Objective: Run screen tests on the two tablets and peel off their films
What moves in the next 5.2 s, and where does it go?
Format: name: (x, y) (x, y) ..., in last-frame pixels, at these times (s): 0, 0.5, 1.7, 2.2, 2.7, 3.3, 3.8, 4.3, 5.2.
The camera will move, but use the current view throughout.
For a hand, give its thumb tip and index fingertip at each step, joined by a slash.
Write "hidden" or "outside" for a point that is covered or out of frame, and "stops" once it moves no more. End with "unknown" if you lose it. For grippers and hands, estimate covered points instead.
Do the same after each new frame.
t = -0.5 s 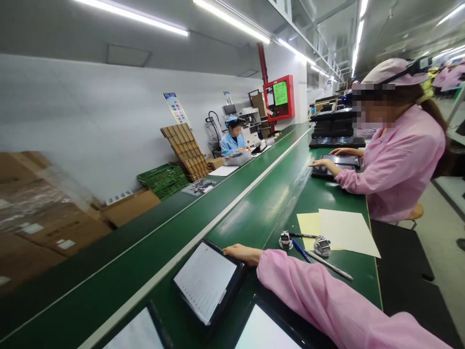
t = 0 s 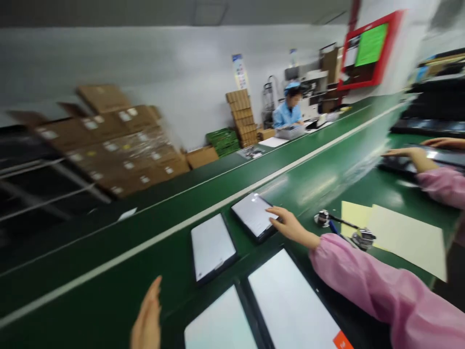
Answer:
black tablet: (256, 214) (309, 185) stops
clear screen film: (294, 305) (294, 305) (294, 305) (295, 313) (270, 251) (274, 256) (273, 252) (254, 240) outside
right hand: (262, 219)/(260, 212) (275, 244)/(273, 248) outside outside outside/(341, 312) outside/(349, 316) outside/(349, 321) (317, 270)/(303, 258) outside

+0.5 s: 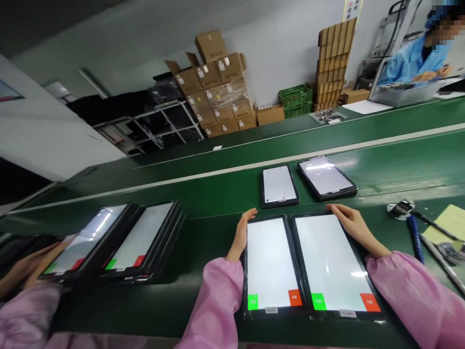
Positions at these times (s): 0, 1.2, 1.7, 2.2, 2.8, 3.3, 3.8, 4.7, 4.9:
clear screen film: (334, 263) (334, 263) (327, 256) (317, 211) (321, 215) (321, 212) (313, 191) (340, 325) outside
left hand: (239, 210)/(254, 210) (238, 212)/(256, 210) (322, 291)/(313, 275) (292, 206)/(288, 209) (298, 208)/(293, 211) (298, 208)/(293, 212) (293, 199)/(288, 205) (277, 218)/(279, 218) (277, 223)/(281, 222)
right hand: (328, 205)/(322, 210) (328, 310)/(326, 325) (338, 285)/(327, 288) (384, 322)/(379, 281) (381, 314)/(388, 286) (381, 315)/(386, 289) (369, 241)/(352, 230) outside outside

